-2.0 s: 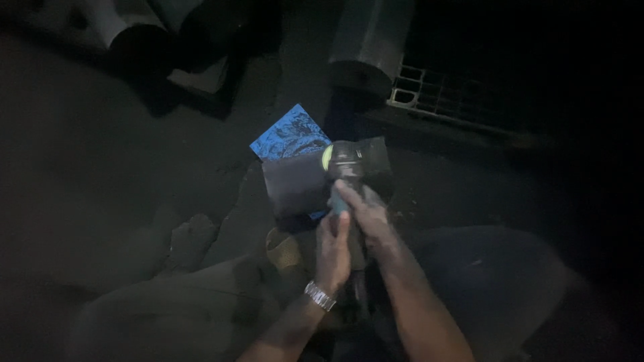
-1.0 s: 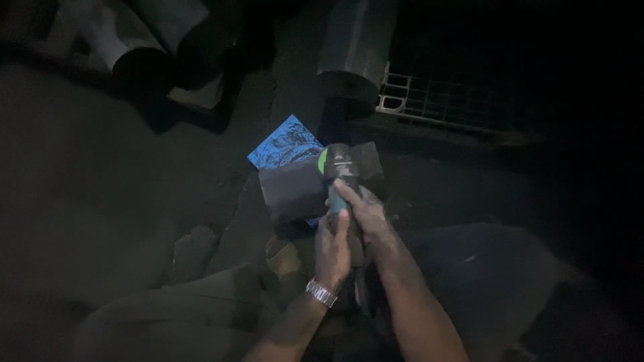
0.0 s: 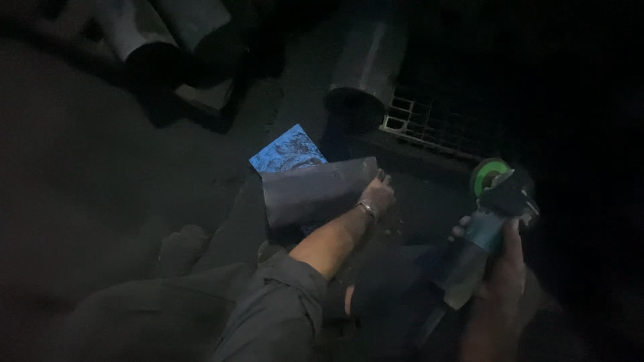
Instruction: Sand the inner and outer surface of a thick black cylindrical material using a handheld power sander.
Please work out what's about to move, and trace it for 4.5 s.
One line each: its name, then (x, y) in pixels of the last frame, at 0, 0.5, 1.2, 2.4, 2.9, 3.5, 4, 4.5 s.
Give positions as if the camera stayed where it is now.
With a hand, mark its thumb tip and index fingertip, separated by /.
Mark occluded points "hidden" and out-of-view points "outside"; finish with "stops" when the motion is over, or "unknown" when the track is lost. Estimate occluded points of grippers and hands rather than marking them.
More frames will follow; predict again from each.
handheld power sander with green disc: (486, 229) (464, 218) (466, 221) (433, 233) (431, 236) (398, 262) (325, 278) (360, 272)
thick black hollow cylinder: (320, 192) (280, 190) (279, 162) (305, 180) (311, 178) (321, 178) stops
left hand: (383, 206)/(383, 198) (322, 219)/(318, 181) (315, 175)/(284, 157) (350, 210)/(319, 178) (343, 209)/(319, 182) (325, 240)/(310, 225) (327, 330)/(330, 309) (362, 344)/(357, 321)
right hand: (509, 220)/(481, 210) (487, 209)/(463, 205) (488, 210)/(467, 205) (441, 245)/(437, 221) (447, 232)/(419, 225) (409, 257)/(385, 260) (323, 284)/(325, 282) (369, 307)/(367, 284)

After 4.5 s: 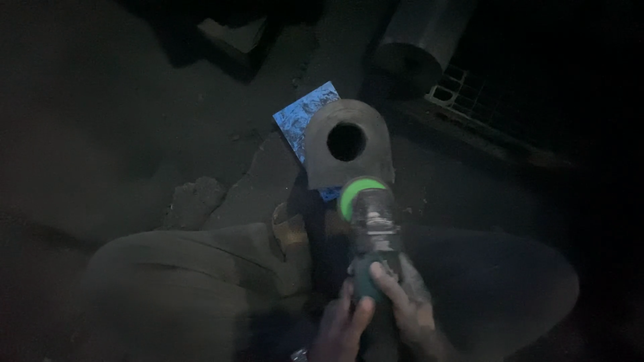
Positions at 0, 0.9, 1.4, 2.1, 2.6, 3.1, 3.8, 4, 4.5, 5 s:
handheld power sander with green disc: (373, 253) (382, 252) (375, 251) (410, 243) (366, 236) (365, 230) (369, 217) (363, 219) (367, 218) (406, 225)
left hand: (366, 324)/(363, 301) (377, 321)/(373, 297) (369, 317)/(364, 290) (407, 283)/(396, 270) (365, 276)/(352, 263) (372, 270)/(350, 275) (386, 286)/(378, 259) (372, 282)/(368, 254) (376, 282)/(370, 255) (416, 300)/(413, 266)
right hand: (378, 292)/(379, 266) (398, 286)/(391, 266) (384, 290)/(380, 267) (421, 283)/(425, 253) (365, 240)/(374, 236) (371, 268)/(365, 237) (372, 236)/(375, 228) (362, 220)/(370, 228) (364, 238)/(374, 234) (417, 261)/(416, 234)

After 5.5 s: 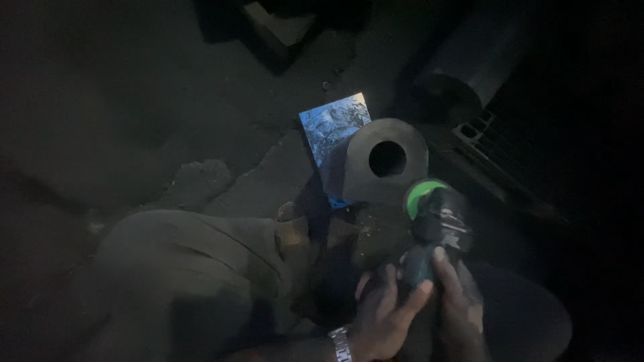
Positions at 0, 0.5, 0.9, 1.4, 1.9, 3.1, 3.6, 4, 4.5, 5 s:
handheld power sander with green disc: (429, 247) (416, 242) (416, 238) (424, 249) (433, 251) (482, 270) (479, 284) (460, 270) (418, 251) (423, 253)
thick black hollow cylinder: (380, 164) (380, 164) (380, 164) (380, 164) (380, 164) (380, 164) (380, 164) (402, 171) stops
left hand: (421, 278)/(411, 288) (417, 275)/(378, 269) (414, 271)/(380, 264) (416, 282)/(397, 274) (430, 283)/(397, 277) (445, 281)/(420, 246) (396, 212)/(387, 164) (373, 215)/(403, 177) (414, 300)/(404, 287) (412, 308)/(408, 291)
right hand: (433, 254)/(431, 239) (414, 270)/(425, 248) (420, 254)/(420, 246) (412, 288)/(425, 253) (429, 280)/(436, 252) (465, 304)/(491, 273) (488, 300)/(475, 277) (477, 269)/(439, 266) (417, 249)/(428, 229) (426, 268)/(425, 254)

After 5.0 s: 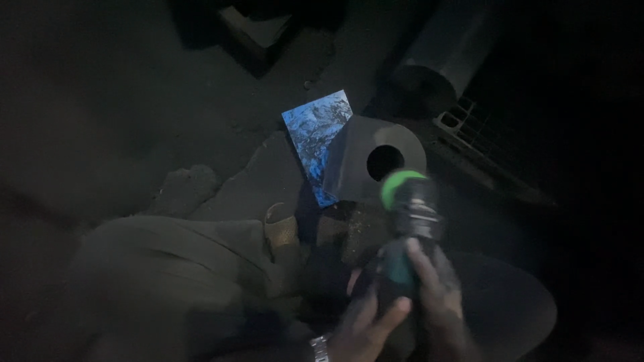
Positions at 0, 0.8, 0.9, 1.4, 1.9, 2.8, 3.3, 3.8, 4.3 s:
handheld power sander with green disc: (406, 244) (415, 247) (411, 244) (414, 247) (414, 253) (398, 257) (405, 263) (394, 255) (393, 246)
left hand: (398, 299)/(395, 283) (409, 296)/(400, 271) (403, 294)/(402, 273) (408, 354)/(408, 304) (406, 352)/(409, 307) (393, 323)/(386, 299) (396, 315)/(397, 307) (384, 316)/(387, 299) (397, 341)/(396, 305)
right hand: (410, 258)/(409, 245) (413, 253)/(422, 232) (418, 252)/(415, 246) (426, 249)/(409, 248) (418, 268)/(416, 246) (396, 284)/(401, 255) (398, 300)/(406, 268) (387, 299)/(397, 262) (397, 274)/(399, 247)

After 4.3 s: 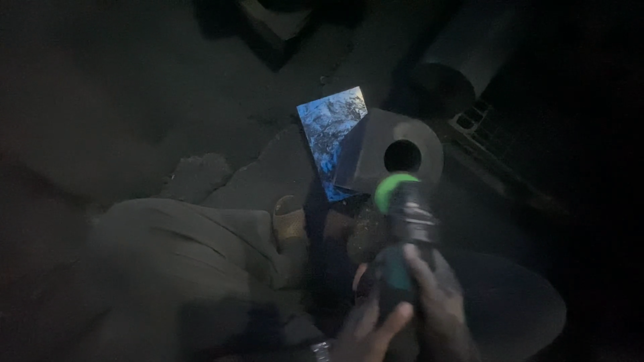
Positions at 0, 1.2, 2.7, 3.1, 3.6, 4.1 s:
handheld power sander with green disc: (404, 248) (451, 266) (378, 236) (443, 258) (485, 285) (455, 263)
left hand: (403, 343)/(404, 307) outside/(441, 324) (378, 325)/(375, 291) (419, 302)/(416, 308) (409, 202)/(401, 166) (356, 194)/(385, 168)
right hand: (408, 276)/(411, 250) (451, 270)/(456, 251) (383, 244)/(381, 235) (448, 286)/(448, 268) (500, 292)/(472, 278) (458, 269)/(433, 257)

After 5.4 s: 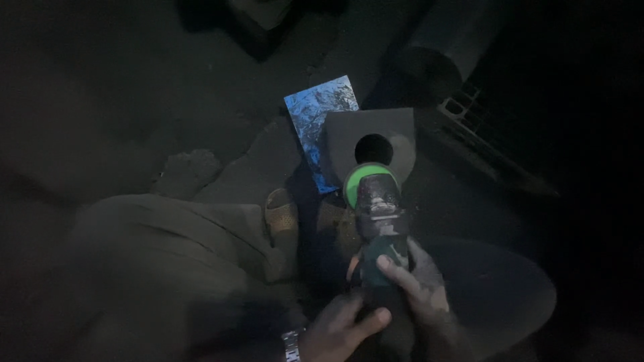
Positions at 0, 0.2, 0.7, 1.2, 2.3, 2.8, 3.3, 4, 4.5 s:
handheld power sander with green disc: (382, 243) (418, 238) (409, 238) (412, 235) (410, 243) (411, 243) (393, 246) (424, 257) (490, 260)
left hand: (385, 321)/(390, 305) (406, 296)/(409, 305) (401, 316)/(403, 298) (402, 292)/(403, 307) (389, 343)/(402, 302) (385, 348)/(395, 306) (373, 310)/(378, 306) (406, 308)/(408, 321) (387, 198)/(382, 158)
right hand: (400, 259)/(391, 248) (428, 262)/(428, 246) (421, 268)/(407, 247) (410, 279)/(414, 249) (415, 246)/(407, 245) (405, 279)/(406, 252) (392, 281)/(396, 253) (435, 284)/(427, 265) (488, 264)/(464, 251)

